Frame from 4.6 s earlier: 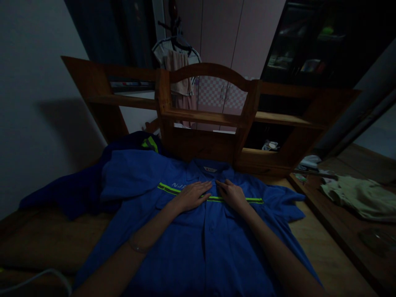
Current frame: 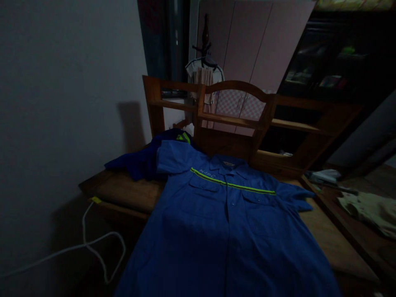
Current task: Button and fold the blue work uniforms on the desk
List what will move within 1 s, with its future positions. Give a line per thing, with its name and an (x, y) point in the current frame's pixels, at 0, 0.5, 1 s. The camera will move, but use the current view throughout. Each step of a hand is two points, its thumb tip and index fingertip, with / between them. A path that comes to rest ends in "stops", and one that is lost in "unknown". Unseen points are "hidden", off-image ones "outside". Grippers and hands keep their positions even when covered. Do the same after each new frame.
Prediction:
light blue short-sleeved work shirt: (226, 227) (226, 227) (237, 192)

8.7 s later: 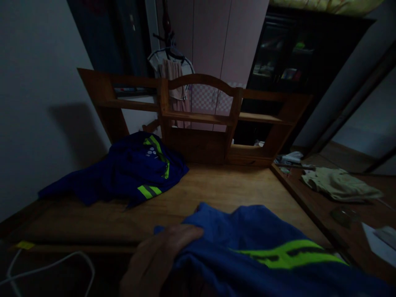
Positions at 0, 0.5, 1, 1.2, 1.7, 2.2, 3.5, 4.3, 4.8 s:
light blue short-sleeved work shirt: (260, 252) (315, 193) (284, 189) (280, 198) (279, 199) (278, 199) (282, 197) (277, 197) (277, 197)
left hand: (182, 259)/(194, 233) (265, 124)/(270, 121) (264, 208)/(269, 209) (290, 237)/(276, 231) (243, 178)/(239, 172) (223, 176)/(220, 178) (237, 183)/(241, 186) (197, 200)/(216, 201) unknown

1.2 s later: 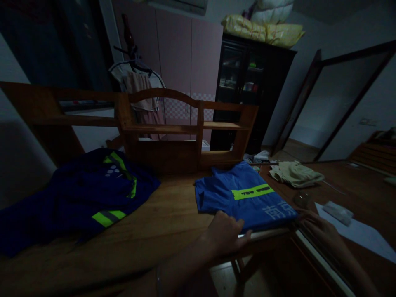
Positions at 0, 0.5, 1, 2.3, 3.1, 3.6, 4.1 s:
left hand: (248, 231)/(239, 228) (212, 184)/(209, 178) (194, 184)/(191, 187) (207, 189)/(210, 191) (129, 220)/(156, 215) unknown
right hand: (302, 221)/(298, 216) (268, 203)/(264, 200) (225, 181)/(220, 179) (210, 176)/(209, 176) (206, 181)/(206, 182) stops

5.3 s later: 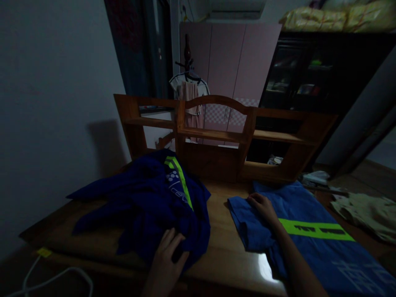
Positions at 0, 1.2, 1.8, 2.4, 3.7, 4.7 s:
left hand: (184, 247)/(184, 238) (181, 241)/(182, 239) (181, 242)/(183, 236) (190, 253)/(185, 238) (189, 239)/(185, 248) (189, 238)/(186, 246)

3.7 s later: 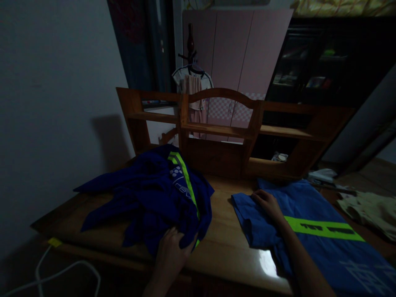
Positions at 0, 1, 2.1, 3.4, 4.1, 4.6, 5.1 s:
dark blue work jacket with reflective stripes: (161, 200) (160, 200) (149, 202) (176, 199) (173, 197) (188, 189) hidden
left hand: (193, 234)/(189, 243) (194, 233)/(190, 241) (188, 236)/(188, 237) (126, 195)/(134, 183) (115, 183)/(91, 164) (141, 141)/(129, 129) (216, 192)/(216, 155)
right hand: (255, 195)/(253, 196) (255, 195)/(253, 195) (176, 170)/(176, 172) (249, 201)/(249, 189) (241, 170)/(231, 160) (253, 151)/(250, 150) unknown

